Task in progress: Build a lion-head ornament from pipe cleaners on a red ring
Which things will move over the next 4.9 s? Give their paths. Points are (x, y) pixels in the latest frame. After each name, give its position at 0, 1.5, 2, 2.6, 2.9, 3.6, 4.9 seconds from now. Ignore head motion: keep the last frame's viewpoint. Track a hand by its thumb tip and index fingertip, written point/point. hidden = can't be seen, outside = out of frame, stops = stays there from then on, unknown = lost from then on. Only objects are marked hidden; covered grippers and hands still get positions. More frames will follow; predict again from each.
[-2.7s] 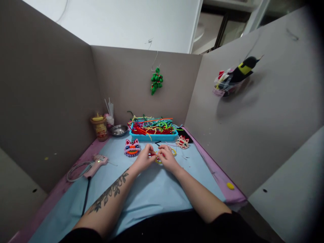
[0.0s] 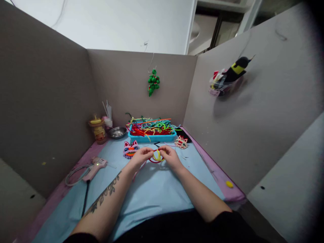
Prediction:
red pipe-cleaner ring with yellow and pink spokes: (156, 156) (154, 156) (154, 158) (154, 158) (153, 157) (151, 148) (151, 149)
left hand: (155, 153)/(154, 152) (153, 152)/(152, 150) (152, 150)/(153, 152) (153, 149)/(152, 155) (153, 151)/(152, 154) (146, 148)/(148, 147) (147, 147)/(147, 150)
right hand: (160, 151)/(159, 150) (158, 154)/(157, 156) (160, 153)/(159, 155) (159, 154)/(158, 156) (157, 155)/(157, 155) (161, 152)/(159, 149) (158, 153)/(158, 157)

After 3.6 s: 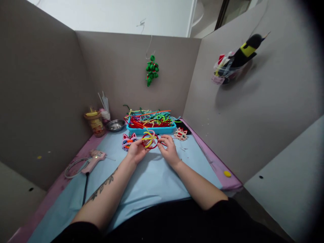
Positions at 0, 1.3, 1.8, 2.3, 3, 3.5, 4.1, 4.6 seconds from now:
red pipe-cleaner ring with yellow and pink spokes: (150, 140) (150, 142) (150, 145) (155, 145) (156, 144) (155, 146) (154, 152) (153, 145)
left hand: (144, 140)/(146, 139) (145, 140)/(145, 142) (147, 140)/(147, 144) (154, 144)/(154, 147) (154, 145)/(155, 147) (154, 146)/(154, 148) (153, 149)/(154, 152) (154, 149)/(154, 150)
right hand: (159, 144)/(158, 141) (156, 145)/(156, 149) (164, 140)/(163, 139) (156, 146)/(156, 148) stops

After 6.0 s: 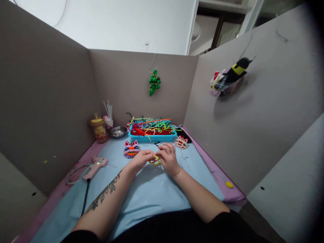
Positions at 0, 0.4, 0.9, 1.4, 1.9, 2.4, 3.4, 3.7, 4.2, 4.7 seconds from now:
red pipe-cleaner ring with yellow and pink spokes: (155, 159) (155, 159) (155, 159) (156, 159) (157, 155) (157, 154) (158, 153) (158, 152) (156, 147) (156, 152)
left hand: (155, 157)/(155, 159) (155, 157)/(155, 159) (156, 156)/(155, 159) (156, 156)/(156, 159) (157, 156)/(157, 159) (157, 154)/(157, 157) (157, 155)/(158, 157) (154, 150)/(154, 153) (151, 148)/(151, 149) (151, 148)/(152, 149)
right hand: (159, 154)/(156, 155) (160, 154)/(156, 155) (160, 154)/(156, 154) (160, 155)/(156, 155) (159, 154)/(157, 155) (161, 153)/(158, 153) (160, 152)/(157, 150) (167, 147)/(163, 143) (163, 147)/(163, 143) (161, 149)/(160, 146)

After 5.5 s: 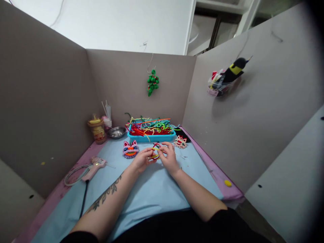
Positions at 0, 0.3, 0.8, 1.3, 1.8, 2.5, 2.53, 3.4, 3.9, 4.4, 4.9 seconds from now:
red pipe-cleaner ring with yellow and pink spokes: (155, 153) (155, 152) (155, 153) (149, 147) (153, 155) (157, 153) (157, 153) (155, 159) (157, 156) (156, 155) (155, 159)
left hand: (154, 152)/(154, 150) (153, 149)/(154, 152) (152, 149)/(152, 152) (143, 145)/(141, 148) (151, 152)/(151, 155) (155, 153)/(155, 153) (155, 153)/(155, 154) (156, 155)/(154, 159) (156, 155)/(156, 157) (155, 155)/(154, 158) (155, 156)/(153, 159)

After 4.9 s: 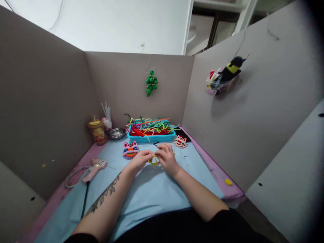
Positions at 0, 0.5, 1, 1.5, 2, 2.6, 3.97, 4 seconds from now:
red pipe-cleaner ring with yellow and pink spokes: (154, 159) (155, 159) (157, 159) (155, 156) (152, 150) (153, 153) (156, 157) (156, 157)
left hand: (154, 156)/(153, 159) (156, 157)/(154, 160) (157, 155)/(156, 159) (155, 157)/(156, 158) (146, 147)/(147, 148) (147, 148)/(150, 147) (154, 154)/(155, 152) (154, 153)/(155, 152)
right hand: (158, 154)/(155, 154) (159, 155)/(156, 156) (160, 154)/(157, 156) (157, 154)/(156, 158) (162, 146)/(160, 143) (160, 150)/(160, 148) (160, 154)/(160, 157) (160, 154)/(160, 157)

